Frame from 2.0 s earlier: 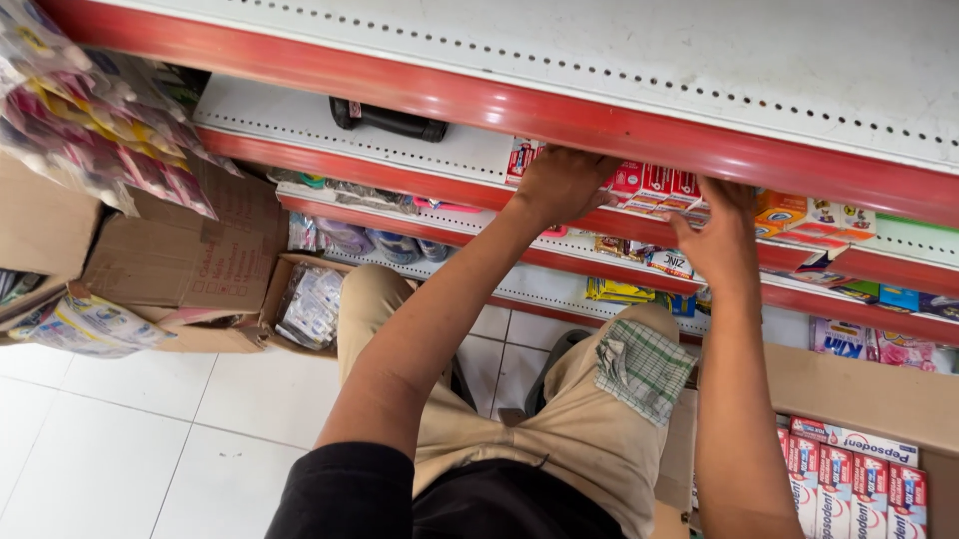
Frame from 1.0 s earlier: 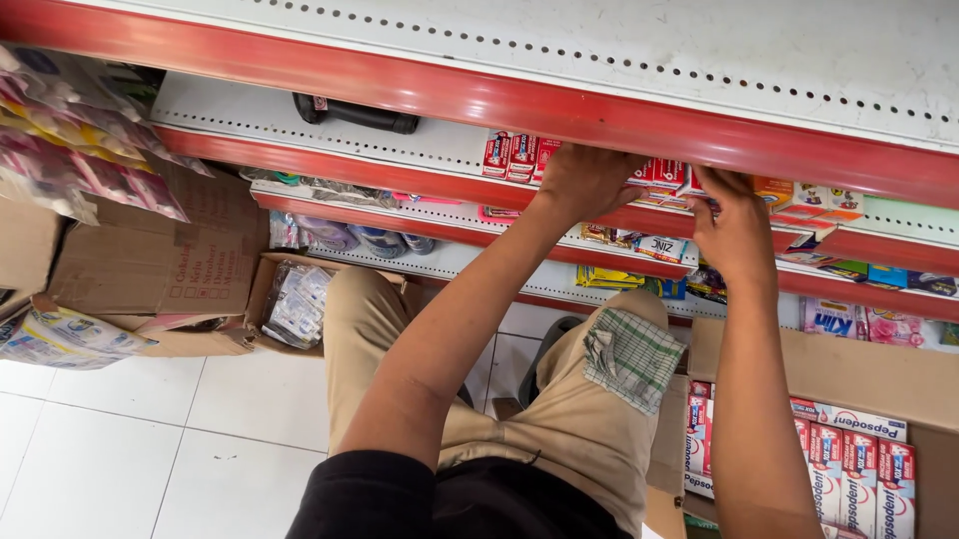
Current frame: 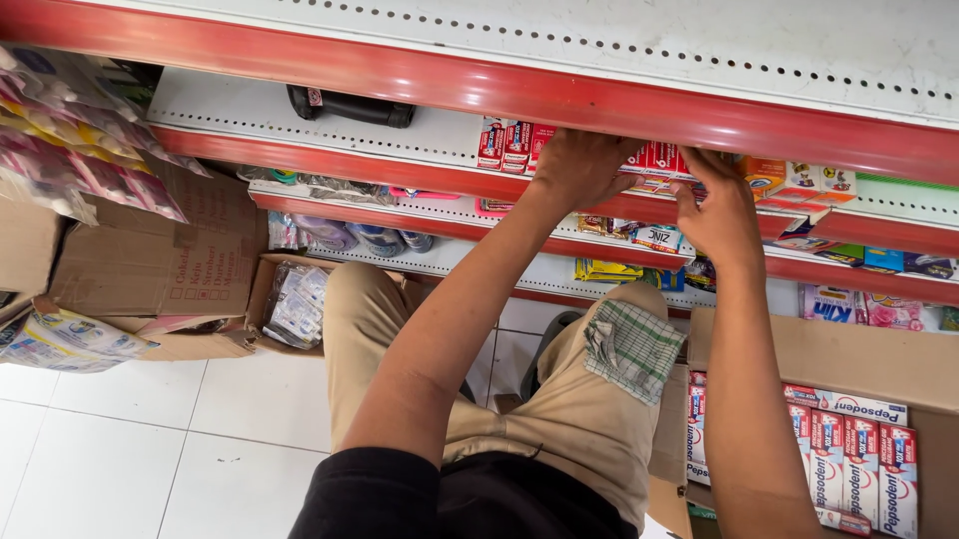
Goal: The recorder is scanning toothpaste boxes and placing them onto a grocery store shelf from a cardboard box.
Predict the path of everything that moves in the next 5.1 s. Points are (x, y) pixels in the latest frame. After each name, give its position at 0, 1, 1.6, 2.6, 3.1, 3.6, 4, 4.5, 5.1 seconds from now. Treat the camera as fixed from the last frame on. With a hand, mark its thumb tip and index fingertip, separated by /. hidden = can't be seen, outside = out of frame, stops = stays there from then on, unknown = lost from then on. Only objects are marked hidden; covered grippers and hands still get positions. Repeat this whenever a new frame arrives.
small Pepsodent toothpaste box: (842, 521) (842, 521) (842, 521) (842, 521) (842, 521) (842, 521) (808, 505) (627, 380) (449, 371)
left hand: (639, 184)/(651, 119) (633, 200)/(648, 119) (620, 181)/(640, 135) (608, 175)/(607, 149) (688, 249)/(710, 223) (680, 357)/(676, 350) (685, 358)/(682, 352) (571, 293)/(581, 284) (402, 294)/(457, 298)
right hand: (671, 186)/(677, 135) (675, 181)/(678, 137) (705, 411)/(708, 388) (660, 183)/(665, 151) (745, 304)/(757, 287) (734, 453)/(760, 443) (816, 510)/(838, 506) (615, 413)/(614, 388) (506, 355)/(504, 328)

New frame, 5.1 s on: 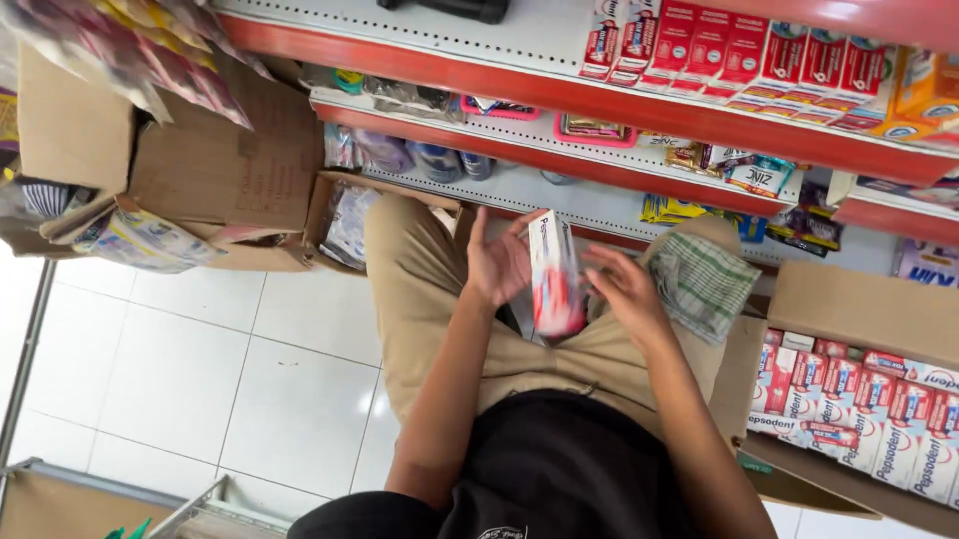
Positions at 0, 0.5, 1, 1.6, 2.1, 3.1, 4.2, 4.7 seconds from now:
small Pepsodent toothpaste box: (553, 273) (559, 229) (606, 233) (562, 225) (535, 219) (514, 202) (519, 201) (530, 206)
green checked cloth: (701, 286) (711, 278) (724, 238) (562, 232) (583, 251) (523, 262) (533, 256) (546, 261)
left hand: (491, 200)/(546, 209) (533, 191)/(582, 199) (564, 193)/(632, 190) (541, 202)/(582, 206) (515, 195)/(541, 186) (508, 189)/(533, 193) (514, 190)/(543, 197) (514, 191)/(542, 191)
right hand: (592, 274)/(590, 248) (673, 299)/(718, 260) (722, 270)/(719, 257) (571, 260)/(560, 220) (600, 281)/(581, 249) (560, 291)/(524, 243) (556, 282)/(535, 243) (574, 290)/(552, 249)

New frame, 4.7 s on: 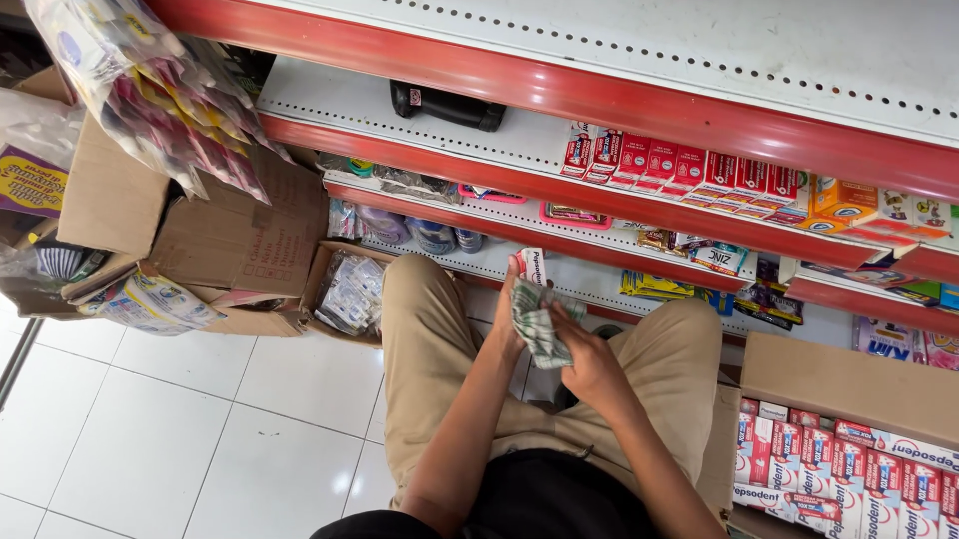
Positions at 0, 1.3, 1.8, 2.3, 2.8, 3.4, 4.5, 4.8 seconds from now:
small Pepsodent toothpaste box: (532, 271) (531, 271) (512, 281) (552, 282) (555, 283) (550, 291) (566, 288) (524, 264)
green checked cloth: (542, 320) (543, 320) (580, 325) (586, 322) (588, 323) (583, 290) (684, 333) (650, 367)
left hand: (511, 257)/(536, 258) (509, 257)/(544, 270) (483, 260)/(507, 258) (539, 262)/(543, 254) (558, 270)/(550, 257) (561, 300)/(547, 279) (549, 272)/(568, 263) (512, 257)/(509, 240)
right hand: (569, 348)/(548, 310) (571, 349)/(554, 304) (585, 333)/(576, 319) (601, 322)/(587, 308) (599, 319)/(587, 308) (590, 312)/(590, 285) (639, 370)/(676, 331) (559, 287)/(565, 254)

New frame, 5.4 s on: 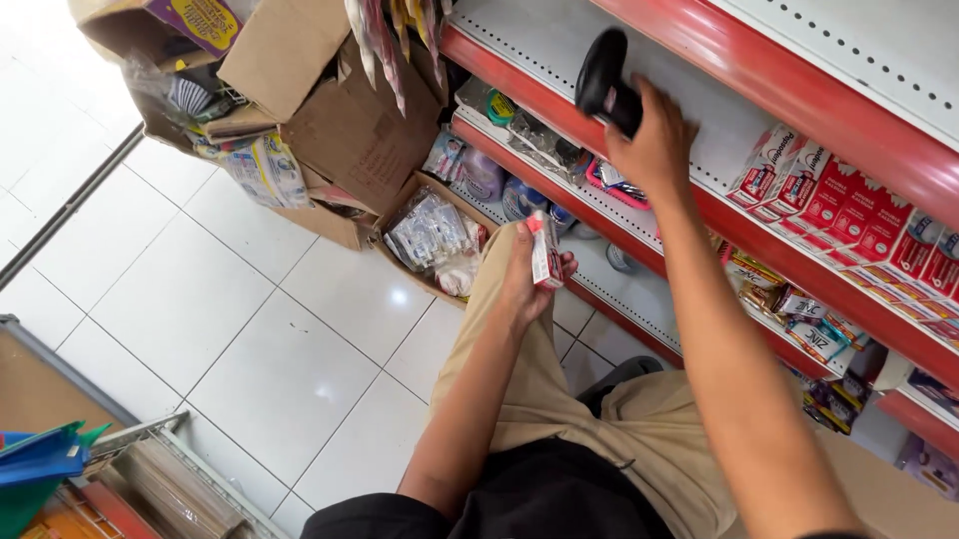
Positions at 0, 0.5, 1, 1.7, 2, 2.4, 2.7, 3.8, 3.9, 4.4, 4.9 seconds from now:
small Pepsodent toothpaste box: (544, 249) (581, 245) (585, 254) (580, 247) (561, 238) (555, 235) (573, 200) (718, 217) (716, 199) (729, 163) hidden
black barcode scanner: (611, 87) (661, 360) (643, 346) (629, 334) (647, 207) (596, 68) (609, 81) stops
left hand: (520, 227)/(537, 225) (571, 244)/(577, 223) (527, 238)/(565, 239) (529, 236)/(562, 223) (528, 223)/(544, 196) (513, 216)/(531, 194) (541, 227)/(531, 206) (704, 257)/(706, 212) (707, 230)/(703, 187) (750, 182)/(751, 148) (740, 206)/(782, 165)
right hand: (613, 126)/(637, 72) (628, 373)/(631, 361) (606, 354)/(608, 350) (601, 348)/(599, 346) (625, 248)/(637, 215) (603, 112)/(613, 56) (612, 117)/(631, 72) (688, 273)/(728, 263) (708, 270)/(737, 252) (753, 199)/(788, 152) (759, 206)/(817, 147)

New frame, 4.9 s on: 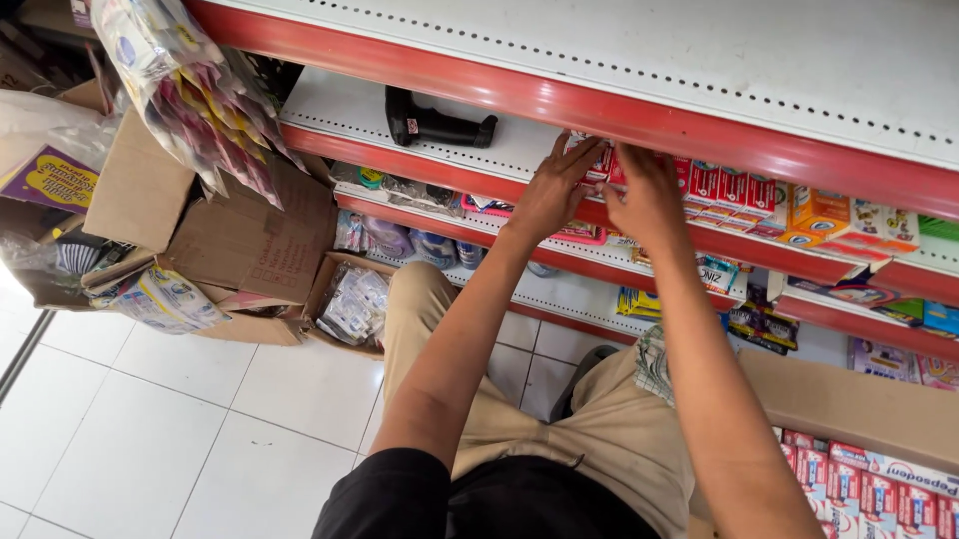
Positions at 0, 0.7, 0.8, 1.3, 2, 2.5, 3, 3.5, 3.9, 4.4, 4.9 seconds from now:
long Pepsodent toothpaste box: hidden hidden hidden hidden hidden hidden hidden hidden hidden (748, 499) (798, 443)
left hand: (589, 189)/(603, 145) (593, 188)/(610, 157) (592, 187)/(609, 158) (593, 210)/(598, 129) (584, 187)/(616, 142) (592, 202)/(610, 132) (660, 208)/(691, 154) (663, 203)/(689, 157) (690, 203)/(702, 149) (726, 414)/(725, 405) (705, 377)/(721, 374)
right hand: (600, 185)/(619, 124) (651, 188)/(641, 160) (647, 188)/(639, 159) (672, 203)/(692, 155) (673, 212)/(694, 156) (674, 214)/(698, 155) (680, 209)/(696, 164) (683, 209)/(695, 163) (718, 246)/(756, 205) (764, 495)/(815, 490) (831, 463)/(869, 463)

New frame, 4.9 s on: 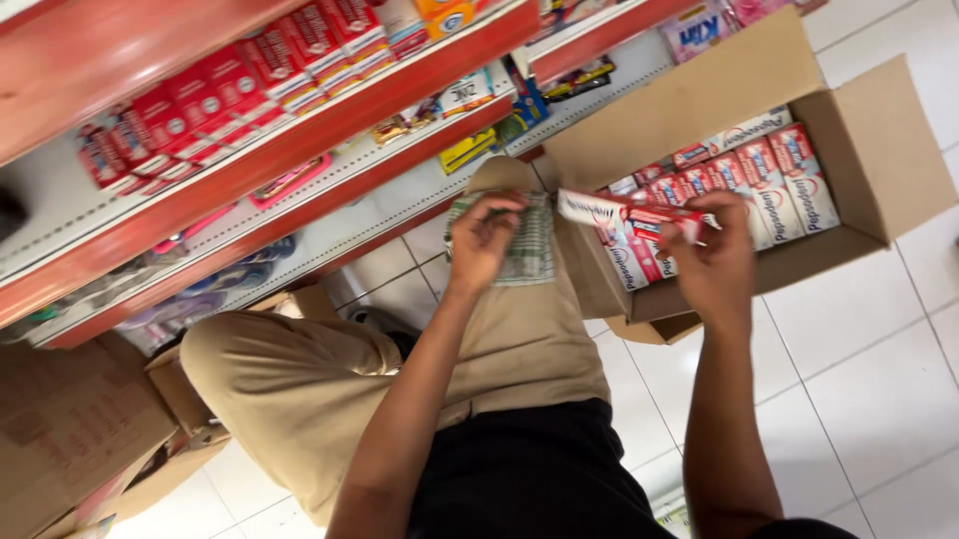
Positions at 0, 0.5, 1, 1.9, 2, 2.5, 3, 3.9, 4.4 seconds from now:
long Pepsodent toothpaste box: (632, 214) (392, 303) (267, 287) (343, 290) (353, 285) (341, 285) (321, 292) (352, 287) (321, 284)
green checked cloth: (514, 243) (514, 243) (514, 243) (416, 193) (354, 236) (315, 317) (376, 345) (340, 280) (343, 346)
left hand: (515, 232)/(524, 218) (343, 306)/(357, 294) (208, 320)/(259, 266) (302, 270)/(329, 255) (320, 265)/(342, 248) (299, 274)/(300, 248) (268, 289)/(305, 260) (307, 268)/(327, 256) (276, 279)/(294, 266)
right hand: (650, 230)/(679, 202) (401, 317)/(400, 316) (392, 294)/(373, 264) (431, 216)/(409, 195) (376, 251)/(357, 238) (349, 329)/(301, 313) (406, 344)/(374, 331) (371, 297)/(354, 280) (378, 354)/(342, 346)

